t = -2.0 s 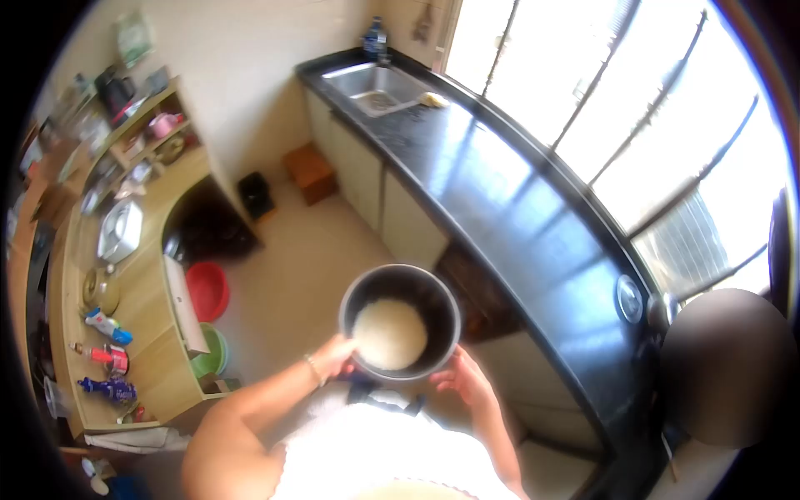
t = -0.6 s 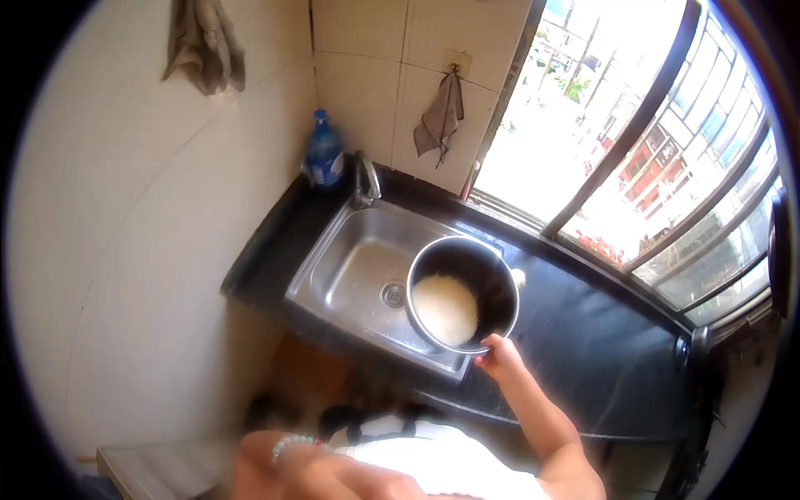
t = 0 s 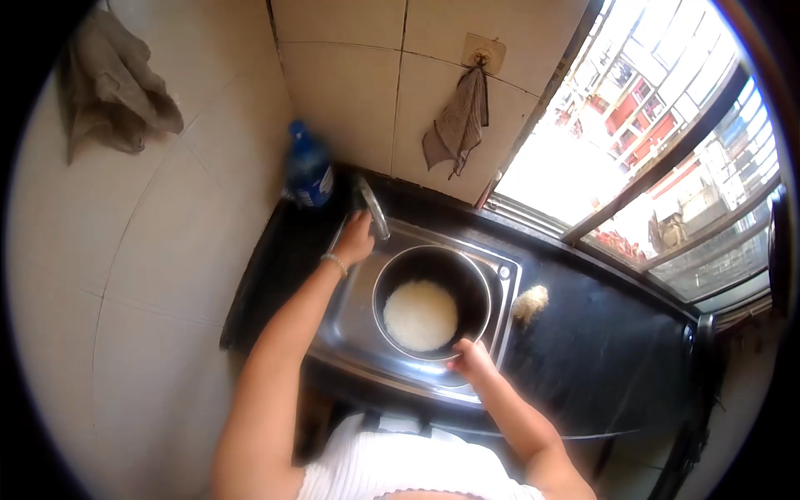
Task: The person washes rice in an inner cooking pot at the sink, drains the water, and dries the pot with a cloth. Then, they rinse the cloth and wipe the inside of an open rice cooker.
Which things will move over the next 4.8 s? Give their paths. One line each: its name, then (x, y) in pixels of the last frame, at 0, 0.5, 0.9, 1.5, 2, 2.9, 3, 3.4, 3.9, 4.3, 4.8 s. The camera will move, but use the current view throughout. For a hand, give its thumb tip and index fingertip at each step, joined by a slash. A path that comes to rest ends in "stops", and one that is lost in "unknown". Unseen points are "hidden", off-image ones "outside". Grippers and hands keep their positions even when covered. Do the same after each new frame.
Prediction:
dark metal inner cooking pot: (431, 302) (413, 286) (405, 283) (403, 291) (397, 284) (398, 288) (398, 287) (397, 293) (386, 295) (397, 294) (421, 314)
left hand: (366, 233)/(372, 216) (356, 255)/(363, 248) (366, 311)/(371, 308) (370, 324)/(373, 320) (364, 316)/(365, 317) (366, 320)/(367, 321) (364, 320)/(367, 320) (365, 325)/(369, 322) (356, 327)/(360, 323) (369, 324)/(372, 323) (381, 342)/(384, 339)
right hand: (457, 343)/(454, 339) (433, 327)/(431, 320) (431, 320)/(434, 308) (373, 307)/(375, 289) (398, 303)/(391, 293) (378, 300)/(379, 300) (382, 270)/(384, 277) (383, 249)/(379, 249) (379, 213)/(375, 211) (380, 303)/(385, 291) (418, 324)/(413, 310)

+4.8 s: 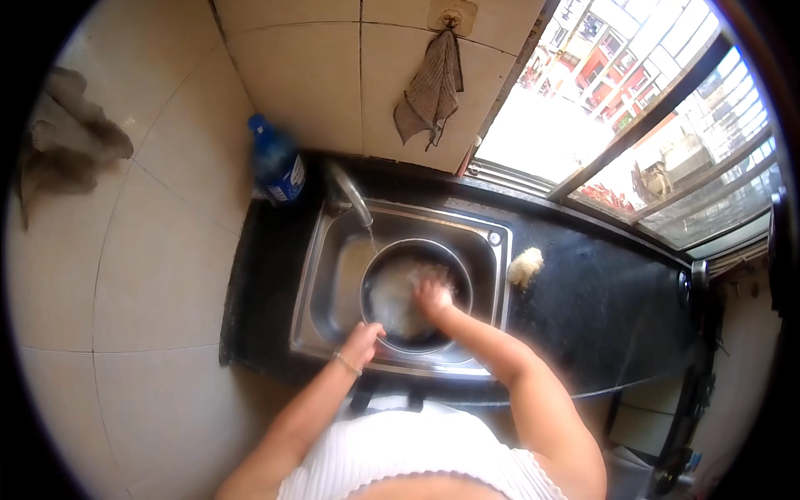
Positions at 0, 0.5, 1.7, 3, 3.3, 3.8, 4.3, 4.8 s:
dark metal inner cooking pot: (416, 295) (424, 306) (435, 309) (448, 307) stops
left hand: (381, 330)/(383, 327) (388, 337)/(389, 328) (382, 304)/(383, 297) (398, 307)/(403, 304) (396, 310)/(401, 305) (402, 308)/(408, 305) stops
right hand: (414, 305)/(407, 291) (462, 299)/(472, 289) (484, 329)/(492, 332) (486, 321)/(499, 326) (480, 320)/(492, 323) (480, 317)/(491, 318) (479, 312)/(488, 312) (470, 310)/(482, 309)

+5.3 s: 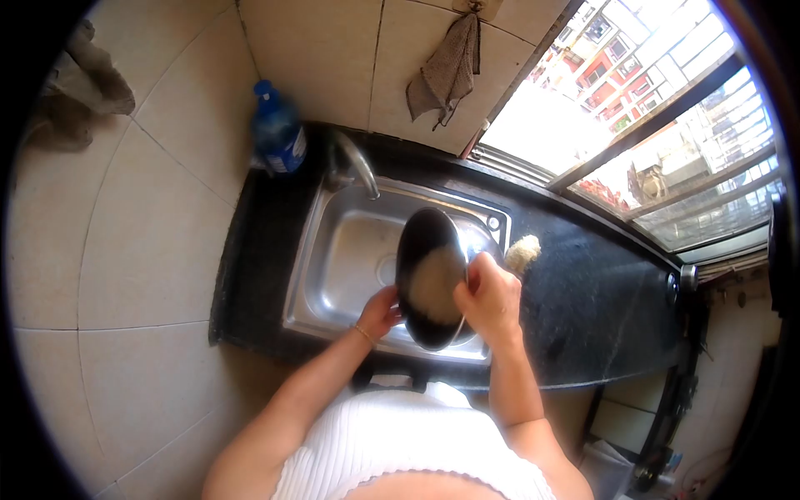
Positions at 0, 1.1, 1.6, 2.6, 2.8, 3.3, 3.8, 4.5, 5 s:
dark metal inner cooking pot: (444, 278) (411, 256) (408, 264) (410, 260) (411, 262) (404, 265) (407, 264) (417, 274) (415, 272)
left hand: (394, 287)/(402, 287) (343, 204)/(350, 188) (343, 211)/(352, 196) (346, 206)/(352, 204) (346, 204)/(353, 203) (354, 173)/(357, 174) (359, 287)/(363, 285) (379, 306)/(381, 302) (378, 305)/(381, 301)
right hand: (469, 280)/(481, 280) (440, 294)/(437, 292) (437, 301)/(433, 297) (438, 299)/(436, 291) (438, 300)/(436, 293) (434, 300)/(431, 295) (452, 278)/(453, 260) (408, 283)/(405, 269) (425, 294)/(417, 279)

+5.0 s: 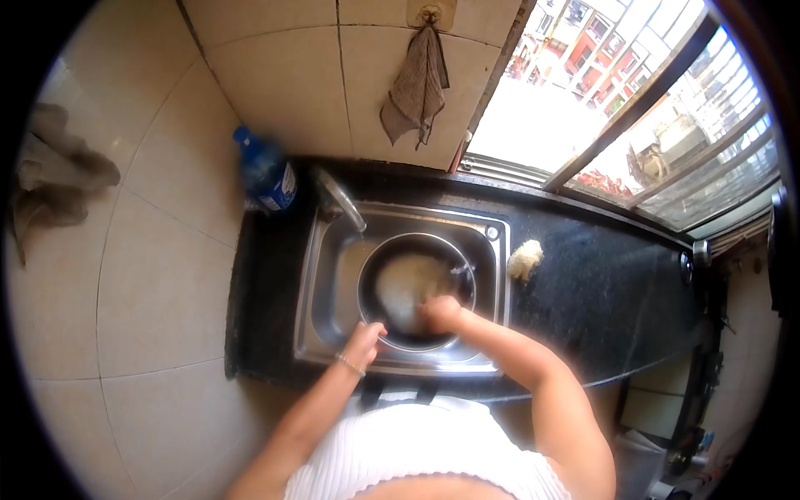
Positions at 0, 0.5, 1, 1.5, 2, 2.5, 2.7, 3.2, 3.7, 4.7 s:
dark metal inner cooking pot: (416, 292) (422, 295) (413, 297) (420, 293) (407, 283) (429, 288) (421, 285) (440, 300) (453, 302) (460, 299)
left hand: (383, 329)/(385, 325) (386, 333)/(388, 327) (376, 333)/(378, 324) (380, 330)/(382, 321) (360, 309)/(363, 298) (375, 306)/(379, 302) (366, 296)/(366, 296) (383, 303)/(388, 303) (397, 307)/(401, 304) (408, 309)/(414, 304)
right hand: (430, 313)/(421, 298) (417, 317)/(412, 299) (428, 292)/(422, 277) (414, 336)/(415, 329) (454, 298)/(463, 302) (479, 309)/(486, 313) (466, 311)/(471, 311) (485, 315)/(497, 324) (494, 315)/(509, 322) (495, 310)/(510, 318)

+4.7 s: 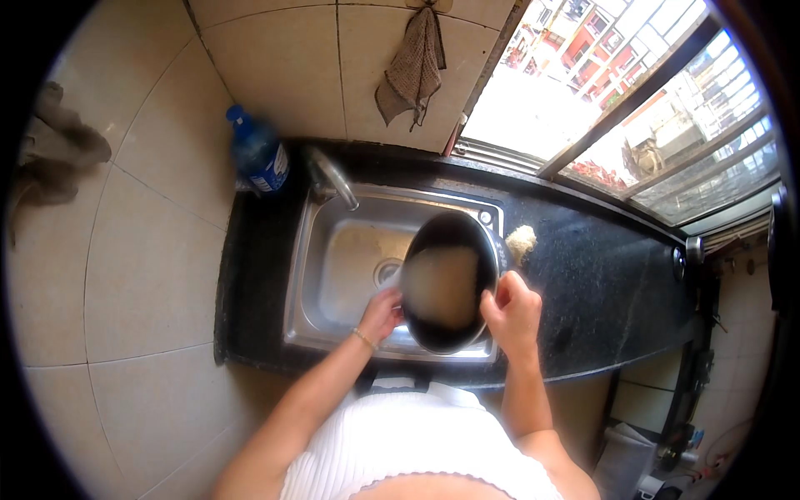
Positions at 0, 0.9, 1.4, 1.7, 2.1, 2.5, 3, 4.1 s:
dark metal inner cooking pot: (452, 281) (453, 277) (452, 276) (450, 276) (449, 276) (447, 279) (425, 273) (405, 271)
left hand: (400, 292)/(405, 287) (403, 291)/(408, 287) (402, 292)/(408, 289) (403, 293)/(409, 289) (403, 294)/(410, 292) (402, 297)/(410, 294) (367, 285)/(371, 280) (328, 223)/(334, 204)
right hand: (489, 292)/(505, 299) (481, 284)/(496, 288) (476, 282)/(492, 286) (471, 280)/(488, 285) (466, 280)/(482, 285) (462, 280)/(479, 285) (477, 286)/(488, 283) (440, 307)/(433, 310)

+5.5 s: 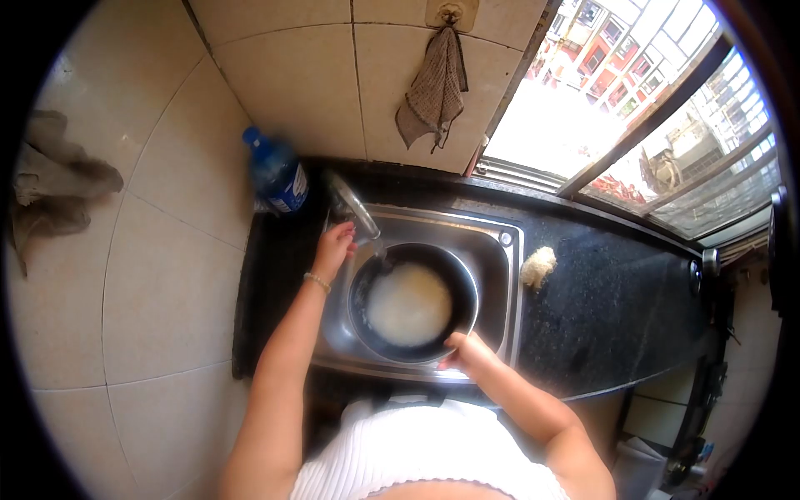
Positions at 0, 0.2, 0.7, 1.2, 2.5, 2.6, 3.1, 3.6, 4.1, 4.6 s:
dark metal inner cooking pot: (414, 304) (409, 305) (420, 301) (411, 304) (445, 321) (446, 319) (420, 285) (419, 274) (411, 279) (409, 279)
left hand: (348, 236)/(352, 225) (350, 231)/(353, 221) (343, 219)/(345, 207) (345, 313)/(358, 319) (398, 354)/(409, 347) (399, 354)/(409, 346) (357, 263)/(364, 268) (348, 231)/(352, 213) (349, 242)/(351, 225) (355, 237)/(353, 226)
right hand: (448, 338)/(442, 338) (445, 340)/(440, 337) (459, 337)/(454, 327) (450, 337)/(445, 330) (501, 335)/(510, 336) (504, 332)/(512, 334) (453, 330)/(447, 323) (449, 319)/(443, 311) stops

